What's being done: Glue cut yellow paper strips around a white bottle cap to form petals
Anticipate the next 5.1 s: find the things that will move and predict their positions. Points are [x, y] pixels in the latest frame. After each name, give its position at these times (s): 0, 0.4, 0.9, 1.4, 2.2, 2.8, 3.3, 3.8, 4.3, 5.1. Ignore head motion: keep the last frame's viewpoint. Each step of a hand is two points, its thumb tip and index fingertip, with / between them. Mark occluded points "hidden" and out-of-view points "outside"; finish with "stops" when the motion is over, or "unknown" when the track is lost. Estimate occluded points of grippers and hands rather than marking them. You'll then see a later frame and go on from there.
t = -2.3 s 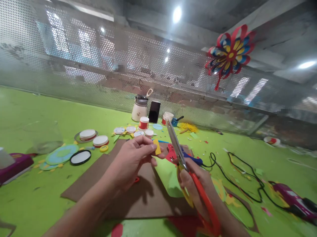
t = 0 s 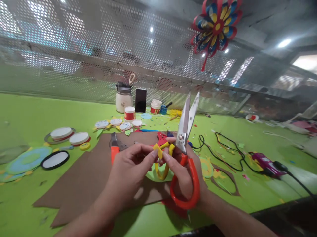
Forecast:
large scissors with red and yellow handles: [181, 144] [179, 143] [171, 146] [175, 143] [183, 146] [182, 145] [172, 160] [164, 172] stops
folded yellow paper strip: [158, 151] [162, 153] [159, 160] [159, 156] [161, 154] [160, 152] [140, 137] [131, 136] [131, 138] [128, 139]
left hand: [161, 153]/[159, 157] [163, 157]/[162, 151] [162, 158]/[162, 151] [159, 155]/[156, 159] [163, 158]/[162, 160] [163, 154]/[161, 160] [141, 138]/[140, 142] [133, 139]/[129, 143] [134, 140]/[131, 144] [133, 139]/[128, 146]
right hand: [165, 156]/[167, 143] [166, 159]/[165, 145] [164, 165]/[159, 146] [167, 162]/[160, 140] [167, 162]/[166, 144] [167, 159]/[165, 141] [160, 174]/[159, 154] [156, 188]/[151, 167] [157, 186]/[152, 167] [157, 187]/[158, 178]

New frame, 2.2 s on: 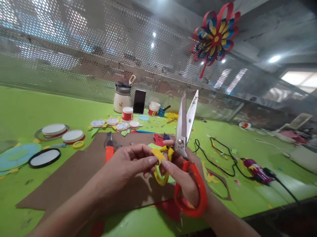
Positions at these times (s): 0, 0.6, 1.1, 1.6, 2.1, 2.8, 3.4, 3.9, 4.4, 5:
large scissors with red and yellow handles: [180, 149] [179, 147] [169, 162] [161, 173] [160, 173] [161, 172] [169, 154] [179, 147] [174, 148] [178, 144]
folded yellow paper strip: [158, 155] [157, 154] [138, 137] [129, 136] [130, 138] [127, 138] [133, 139] [157, 158] [156, 161] [156, 160]
left hand: [160, 160]/[159, 161] [160, 156]/[158, 162] [139, 139]/[138, 142] [132, 139]/[128, 143] [132, 140]/[130, 144] [132, 139]/[127, 145] [136, 139]/[132, 144] [160, 161]/[158, 165] [159, 158]/[157, 161] [160, 164]/[159, 168]
right hand: [164, 163]/[164, 146] [164, 161]/[163, 143] [156, 176]/[156, 156] [152, 189]/[147, 169] [153, 187]/[148, 169] [153, 188]/[154, 181] [167, 162]/[157, 155] [163, 162]/[162, 143] [160, 166]/[158, 148] [164, 160]/[162, 142]

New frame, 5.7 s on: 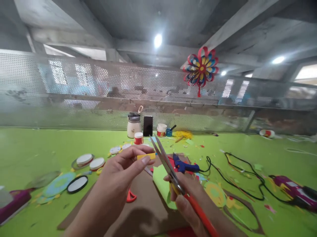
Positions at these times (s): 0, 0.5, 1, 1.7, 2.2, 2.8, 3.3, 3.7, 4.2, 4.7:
large scissors with red and yellow handles: [177, 186] [175, 191] [175, 191] [174, 192] stops
left hand: [150, 157]/[149, 163] [151, 157]/[148, 162] [148, 159]/[145, 166] [147, 159]/[145, 166] [147, 159]/[144, 167] [147, 159]/[144, 167] [147, 159]/[143, 168] stops
right hand: [174, 199]/[167, 192] [165, 205]/[168, 201] unknown

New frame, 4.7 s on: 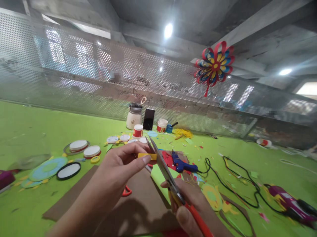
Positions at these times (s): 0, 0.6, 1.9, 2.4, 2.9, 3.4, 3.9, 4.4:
large scissors with red and yellow handles: [178, 196] hidden [178, 193] [197, 163] [188, 162] [177, 181] [175, 190] [174, 192]
folded yellow paper strip: [148, 156] [147, 157] [145, 155] [168, 169] [171, 185] [157, 163] [157, 159] [157, 159]
left hand: [151, 157]/[147, 166] [153, 156]/[149, 165] [149, 156]/[148, 161] [172, 170]/[169, 178] [178, 185]/[173, 193] [161, 162]/[161, 167] [158, 161]/[158, 165] [158, 161]/[156, 166]

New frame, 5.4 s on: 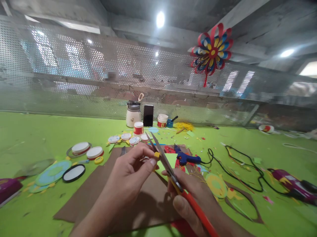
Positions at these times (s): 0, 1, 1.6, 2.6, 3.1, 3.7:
large scissors with red and yellow handles: [177, 184] [177, 185] [177, 185] [196, 153] [192, 156] [195, 158]
folded yellow paper strip: [157, 157] [156, 156] [156, 158] [167, 171] [178, 175] [173, 165]
left hand: [157, 159]/[157, 163] [157, 158]/[156, 164] [156, 158]/[154, 166] [171, 167]/[168, 172] [180, 175]/[177, 183] [176, 163]/[173, 166]
right hand: [171, 200]/[169, 191] [171, 198]/[167, 191] [171, 198]/[166, 190] [186, 165]/[182, 155] [182, 169]/[177, 157] [180, 170]/[179, 156]

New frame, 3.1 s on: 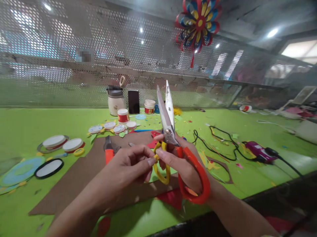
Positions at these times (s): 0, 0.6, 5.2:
large scissors with red and yellow handles: [170, 138] [173, 140] [159, 172]
folded yellow paper strip: [156, 158] [152, 149] [111, 136]
left hand: [158, 158]/[156, 166] [155, 147]/[152, 150] [113, 136]/[108, 139]
right hand: [159, 152]/[155, 141] [158, 154]/[158, 140] [165, 175]/[149, 180]

